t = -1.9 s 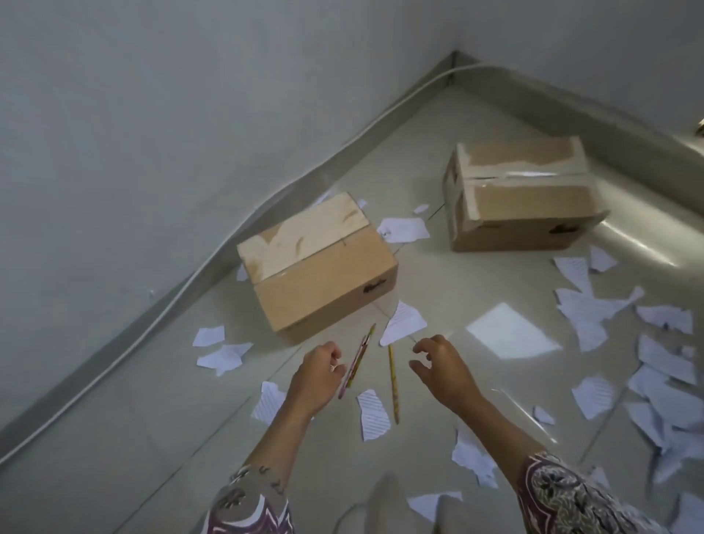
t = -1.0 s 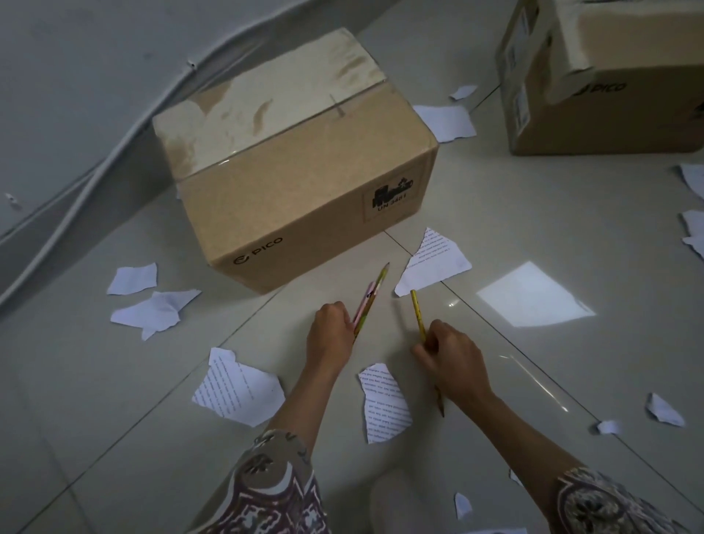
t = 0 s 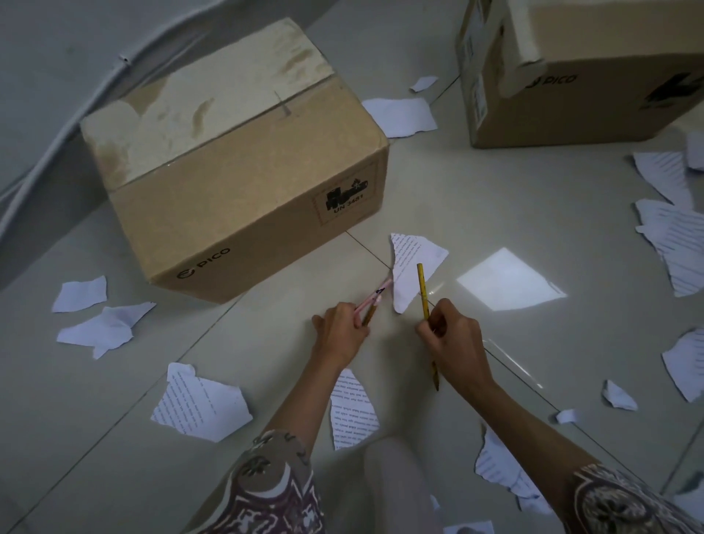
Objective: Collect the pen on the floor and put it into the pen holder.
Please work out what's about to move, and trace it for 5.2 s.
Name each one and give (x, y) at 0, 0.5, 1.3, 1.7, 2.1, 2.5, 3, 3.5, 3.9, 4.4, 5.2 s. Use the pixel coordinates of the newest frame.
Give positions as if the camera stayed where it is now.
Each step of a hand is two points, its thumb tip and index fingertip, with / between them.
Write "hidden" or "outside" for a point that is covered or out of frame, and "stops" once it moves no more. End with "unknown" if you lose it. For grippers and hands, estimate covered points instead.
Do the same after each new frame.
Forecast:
pink pen: (371, 299) (476, 152) hidden hidden hidden hidden hidden hidden hidden hidden hidden
yellow patterned pencil: (371, 312) (453, 212) hidden hidden hidden hidden hidden hidden hidden hidden hidden
plain yellow pencil: (428, 326) (519, 277) hidden hidden hidden hidden hidden hidden hidden hidden hidden
left hand: (365, 325)/(358, 327) (422, 247)/(415, 260) unknown
right hand: (421, 322)/(433, 329) (523, 265)/(519, 259) unknown

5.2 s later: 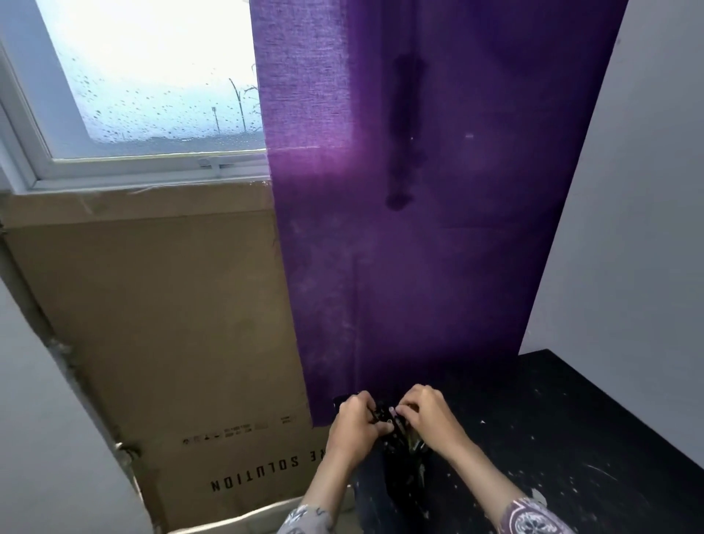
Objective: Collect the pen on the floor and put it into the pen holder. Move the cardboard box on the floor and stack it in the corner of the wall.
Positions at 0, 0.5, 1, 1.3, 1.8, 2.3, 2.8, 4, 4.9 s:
left hand: (392, 423)/(375, 411) (304, 490)/(282, 469) outside outside outside outside outside outside outside
right hand: (396, 400)/(396, 406) (344, 447)/(345, 429) outside outside outside outside outside outside outside

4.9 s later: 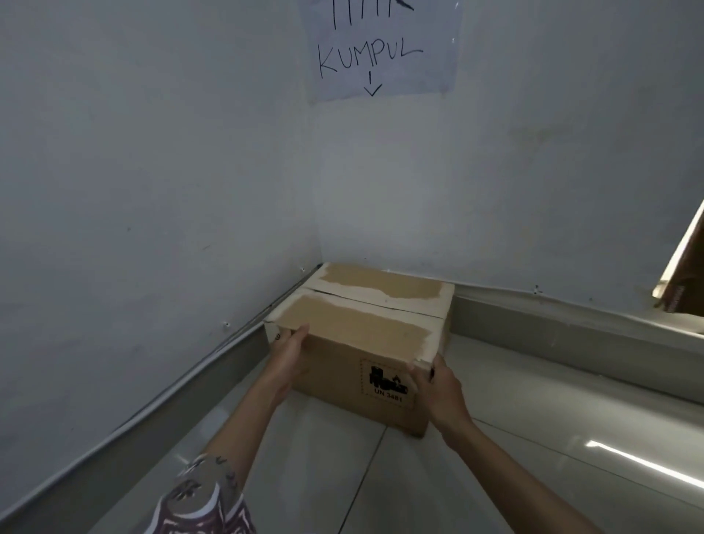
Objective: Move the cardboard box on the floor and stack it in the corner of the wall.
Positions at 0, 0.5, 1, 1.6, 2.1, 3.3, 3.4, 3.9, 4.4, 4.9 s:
cardboard box with pale torn edges: (361, 344) (362, 344) (357, 373) stops
cardboard box with one pale flap: outside outside outside outside outside outside (155, 515) (370, 351) (358, 315) (355, 283)
left hand: (306, 321)/(301, 319) (280, 322)/(290, 329) (14, 487)/(40, 479) unknown
right hand: (411, 359)/(415, 351) (409, 390)/(428, 366) (237, 490)/(258, 451) outside outside outside/(234, 498) (297, 504)/(301, 456) (480, 304)/(460, 300) (443, 324)/(447, 293) (407, 294)/(433, 252)

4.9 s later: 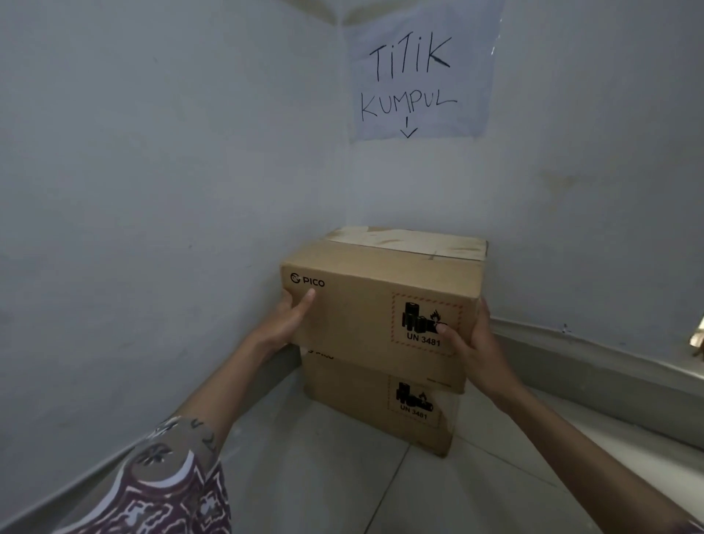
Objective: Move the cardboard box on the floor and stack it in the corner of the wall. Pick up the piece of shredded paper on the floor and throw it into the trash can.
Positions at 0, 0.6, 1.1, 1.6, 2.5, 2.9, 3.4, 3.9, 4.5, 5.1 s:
large blank paper scrap: outside outside outside outside outside outside outside outside outside (502, 414)
small printed paper scrap: outside outside outside outside outside outside outside outside (205, 525) outside
left hand: (315, 287)/(304, 279) (315, 292)/(313, 283) (290, 448)/(282, 445) outside outside outside outside outside outside (496, 448)/(489, 450)
right hand: (433, 322)/(460, 284) (434, 317)/(454, 291) (424, 445)/(429, 425) outside outside outside outside outside outside/(237, 508) (703, 515)/outside

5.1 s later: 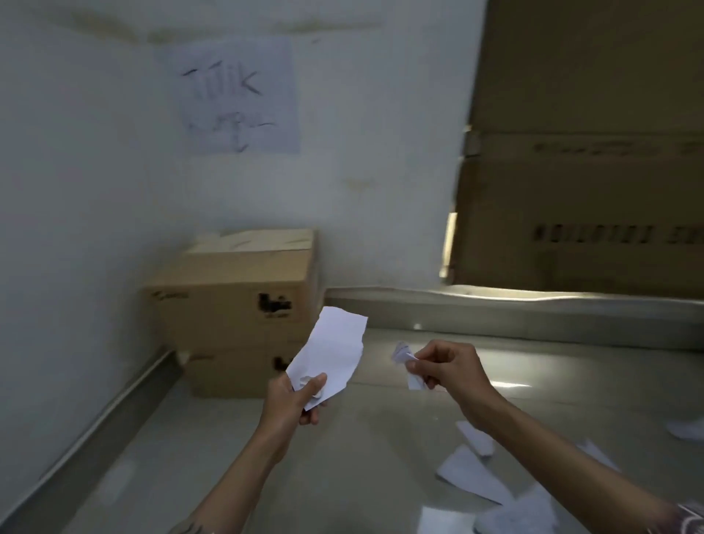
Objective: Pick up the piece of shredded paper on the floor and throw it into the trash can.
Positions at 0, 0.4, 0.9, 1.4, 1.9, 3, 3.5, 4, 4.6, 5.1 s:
large blank paper scrap: (328, 356) (596, 388) hidden hidden hidden hidden hidden hidden hidden hidden
tiny white paper scrap: (416, 379) outside hidden hidden hidden hidden hidden hidden hidden hidden
small printed paper scrap: (403, 353) outside hidden hidden hidden hidden hidden hidden hidden hidden
left hand: (325, 376)/(324, 379) (582, 406)/(559, 419) outside unknown
right hand: (407, 370)/(412, 370) outside unknown

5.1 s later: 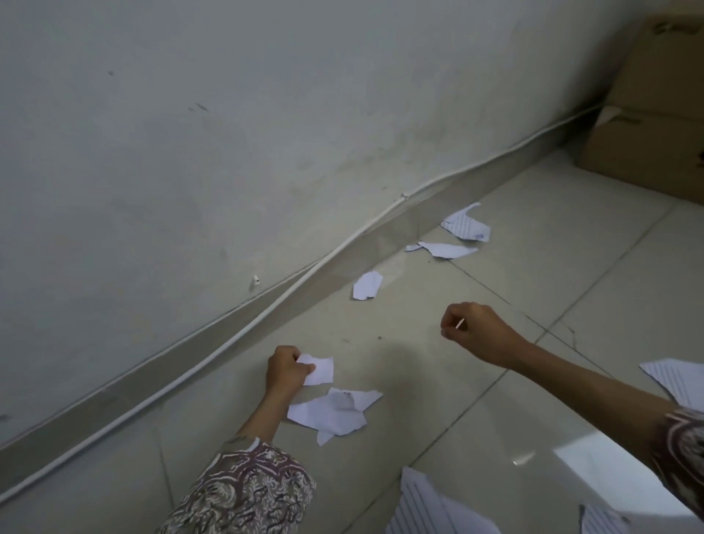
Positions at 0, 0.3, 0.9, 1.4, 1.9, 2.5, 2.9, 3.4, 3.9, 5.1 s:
squarish white paper scrap: (316, 370) (313, 404) (335, 413) (318, 343) (351, 308) (366, 305) (380, 315) (371, 307) (378, 296) (673, 231)
long white paper scrap: (328, 413) (328, 413) (341, 420) (319, 346) (353, 309) (368, 306) (382, 316) (373, 308) (380, 298) (669, 238)
printed paper scrap with purple stamp: (466, 227) (466, 227) (466, 227) (466, 227) (467, 229) (470, 254) (475, 276) (475, 276) (479, 277) outside
thin white paper strip: (469, 208) (469, 208) (469, 208) (469, 208) (469, 208) (469, 208) (469, 208) (489, 232) hidden hidden
left hand: (312, 366)/(301, 366) (318, 401)/(309, 402) (317, 415)/(308, 414) (304, 347)/(304, 348) (345, 310)/(343, 312) (364, 305)/(365, 304) (375, 311)/(377, 313) (365, 305)/(366, 308) (375, 297)/(374, 298) (674, 238)/(667, 244)
right hand: (443, 327)/(445, 333) (450, 339)/(452, 344) (464, 405)/(466, 412) (426, 324)/(432, 321) (488, 237)/(498, 243) (501, 256)/(498, 257) (477, 239)/(474, 229) (453, 236)/(454, 236) (471, 282)/(470, 278) outside

